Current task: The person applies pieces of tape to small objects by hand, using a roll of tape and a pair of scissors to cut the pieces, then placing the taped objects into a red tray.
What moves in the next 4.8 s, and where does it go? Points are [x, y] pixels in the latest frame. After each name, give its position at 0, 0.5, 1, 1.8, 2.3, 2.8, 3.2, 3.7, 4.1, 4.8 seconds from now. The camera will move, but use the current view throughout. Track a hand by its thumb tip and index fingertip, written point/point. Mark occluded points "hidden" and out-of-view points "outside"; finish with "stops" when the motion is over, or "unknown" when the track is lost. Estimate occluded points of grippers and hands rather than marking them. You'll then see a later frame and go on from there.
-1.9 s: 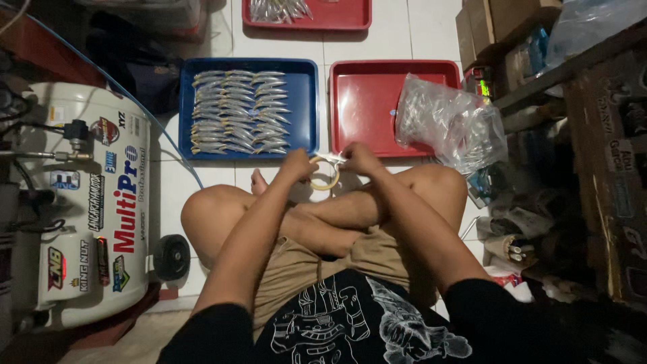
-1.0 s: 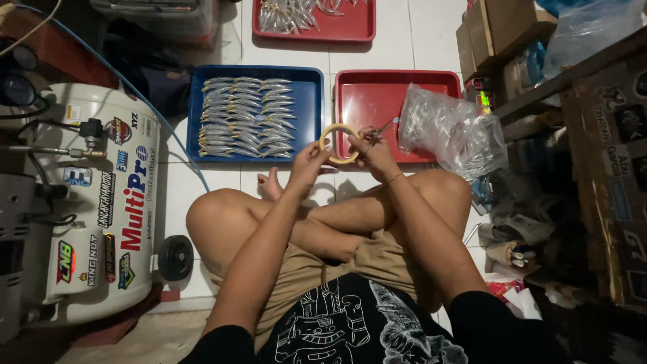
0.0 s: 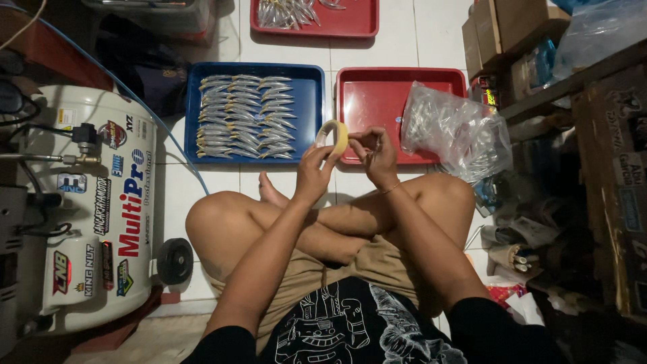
yellow masking tape roll: [333, 140] [327, 147] [338, 171] [343, 165] [345, 171] [348, 178] [342, 174] [298, 156] [312, 155] [344, 159]
small metal scissors: [370, 145] [362, 144] [369, 149] [349, 187] [351, 187] [354, 191] [368, 123] [348, 142] [355, 139] [390, 140]
small piece of yellow tape: hidden hidden hidden hidden hidden hidden [339, 131] [344, 156] stops
left hand: [339, 153]/[339, 148] [345, 159]/[336, 153] [337, 157]/[341, 147] [337, 171]/[333, 170] [342, 175]/[335, 173] [337, 163]/[334, 161] [337, 155]/[336, 137] [293, 137]/[287, 126] [300, 138]/[301, 128] [322, 156]/[318, 153]
right hand: [350, 141]/[363, 133] [347, 152]/[361, 134] [352, 157]/[364, 143] [373, 184]/[333, 217] [369, 178]/[347, 218] [362, 181]/[344, 210] [344, 132]/[365, 111] [345, 154]/[355, 136] [351, 141]/[364, 131] [365, 143]/[381, 141]

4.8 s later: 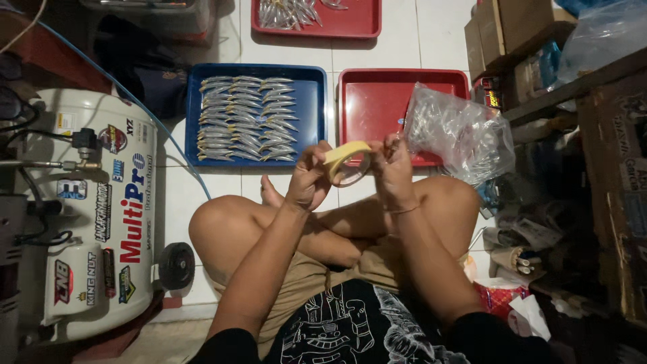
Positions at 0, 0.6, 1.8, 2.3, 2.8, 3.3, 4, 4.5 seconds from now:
yellow masking tape roll: [349, 164] [346, 167] [304, 164] [311, 154] [333, 167] [327, 155] [340, 162] [347, 174]
small metal scissors: [394, 144] [353, 185] [363, 119] [345, 134] [354, 143] [364, 157] [349, 175] [379, 129]
small piece of yellow tape: hidden hidden [349, 131] [339, 146] hidden hidden hidden hidden
left hand: [327, 161]/[322, 158] [328, 165]/[335, 170] [288, 140]/[290, 132] [292, 137]/[295, 132] [322, 157]/[329, 145] [312, 151]/[306, 145] [336, 166]/[323, 168] [320, 152]/[332, 128]
right hand: [369, 148]/[385, 145] [375, 173]/[343, 213] [353, 129]/[361, 115] [344, 147]/[355, 127] [338, 166]/[348, 137] [340, 165]/[356, 147] [375, 160]/[350, 204] [344, 142]/[369, 116]

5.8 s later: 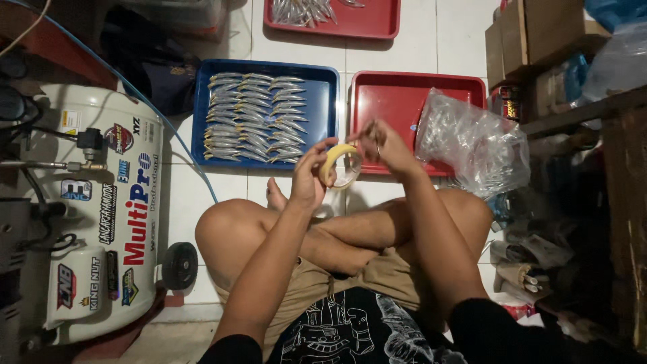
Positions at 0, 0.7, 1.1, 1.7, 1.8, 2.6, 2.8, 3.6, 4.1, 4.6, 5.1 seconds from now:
yellow masking tape roll: [341, 167] [355, 185] [361, 165] [349, 166] [349, 167] [355, 179] [326, 166] [320, 162] [351, 181] [340, 172] [354, 180]
small metal scissors: [372, 140] [385, 170] [405, 163] [359, 181] [359, 182] [389, 136] [383, 118] [378, 111] [381, 160] [369, 191] [366, 196]
small piece of yellow tape: hidden hidden hidden hidden hidden [351, 138] [353, 124] [353, 132] stops
left hand: [325, 156]/[333, 140] [342, 174]/[351, 168] [331, 169]/[324, 168] [338, 167]/[333, 174] [339, 169]/[331, 173] [330, 159]/[342, 135] [324, 145]/[323, 145] [306, 143]/[307, 135] [340, 169]/[346, 163] [336, 173]/[328, 165] [348, 179]/[340, 185]
right hand: [352, 139]/[361, 130] [361, 188]/[377, 164] [376, 159]/[384, 171] [387, 170]/[351, 216] [383, 169]/[353, 213] [357, 148]/[375, 131] [357, 127]/[376, 105] [362, 118]/[382, 113] [360, 175]/[374, 151] [349, 209]/[362, 185] [391, 181]/[360, 229]

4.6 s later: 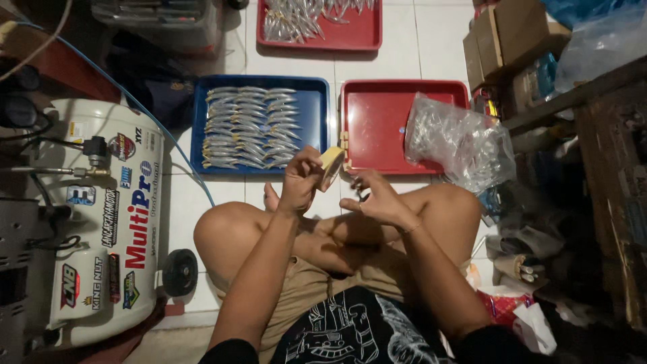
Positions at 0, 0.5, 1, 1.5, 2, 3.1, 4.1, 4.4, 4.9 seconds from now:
yellow masking tape roll: [330, 168] [342, 173] [343, 176] [347, 179] [309, 162] [345, 163] [340, 172] [342, 176] [315, 173]
small metal scissors: [359, 186] [354, 187] [353, 187] [383, 138] [357, 111] [389, 145] [353, 181] [351, 185] [367, 121]
small piece of yellow tape: hidden hidden hidden [348, 142] [345, 128] stops
left hand: [326, 170]/[318, 162] [337, 173]/[330, 178] [337, 177]/[327, 178] [331, 160]/[340, 137] [287, 140]/[293, 136] [320, 168]/[316, 166] [338, 173]/[328, 177] [333, 167]/[328, 170] [305, 147]/[293, 134]
right hand: [340, 204]/[352, 181] [377, 171]/[351, 219] [377, 173]/[358, 218] [350, 146]/[372, 127] [343, 123]/[360, 113] [368, 150]/[376, 153] [379, 166]/[351, 212] [373, 173]/[350, 213] [344, 129]/[358, 112]

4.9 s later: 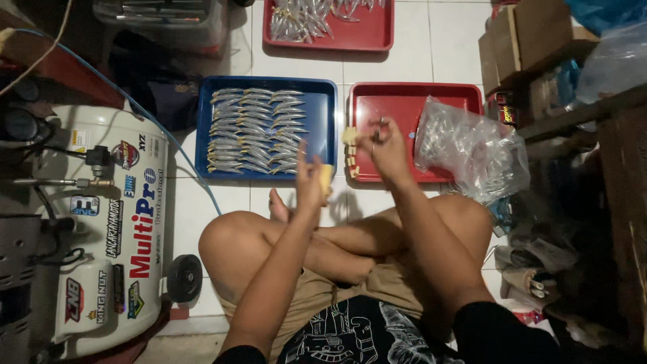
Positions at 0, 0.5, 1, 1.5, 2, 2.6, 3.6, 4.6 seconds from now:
yellow masking tape roll: [323, 183] [321, 175] [337, 175] [358, 184] [362, 178] [363, 186] [323, 169] [348, 186]
small metal scissors: [378, 130] [360, 113] [361, 148] [396, 168] [372, 218] [376, 196] [373, 97] [370, 161]
small piece of yellow tape: [350, 134] [352, 121] stops
left hand: [314, 157]/[301, 143] [304, 150]/[306, 144] [325, 162]/[336, 151] [328, 182]/[329, 187] [352, 181]/[351, 182] [354, 185]/[349, 188] [308, 153]/[313, 146] [341, 175]/[346, 170]
right hand: [354, 138]/[369, 121] [348, 121]/[368, 109] [343, 168]/[350, 144] [378, 172]/[393, 163] [395, 232]/[357, 242] [405, 184]/[375, 231] [365, 107]/[376, 90] [353, 180]/[364, 154]

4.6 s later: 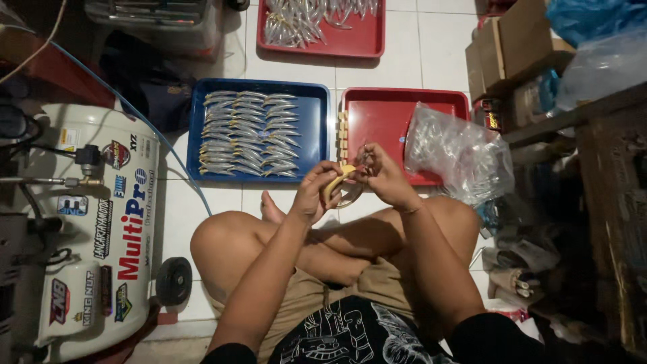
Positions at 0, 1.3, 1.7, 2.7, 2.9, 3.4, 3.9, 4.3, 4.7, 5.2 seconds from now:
yellow masking tape roll: [343, 186] [346, 183] [349, 188] [312, 173] [318, 171] [345, 194] [337, 181] [349, 186] [349, 189] [347, 194]
small metal scissors: [364, 161] [358, 193] [366, 198] [354, 94] [369, 88] [373, 173] [364, 200] [357, 200] [358, 198] [393, 166]
small piece of yellow tape: hidden hidden [346, 165] [346, 104] stops
left hand: [335, 175]/[340, 170] [340, 185]/[331, 186] [334, 180]/[334, 162] [298, 150]/[296, 141] [304, 153]/[304, 145] [335, 182]/[340, 177] [331, 179]/[327, 177] [344, 189]/[335, 191] [342, 187]/[335, 191] [324, 176]/[342, 152]
right hand: [347, 180]/[358, 154] [381, 184]/[359, 222] [387, 185]/[356, 213] [343, 106]/[362, 93] [353, 94]/[371, 91] [354, 190]/[367, 168] [347, 214]/[358, 197] [381, 189]/[351, 228] [383, 187]/[356, 229] [362, 177]/[369, 164]

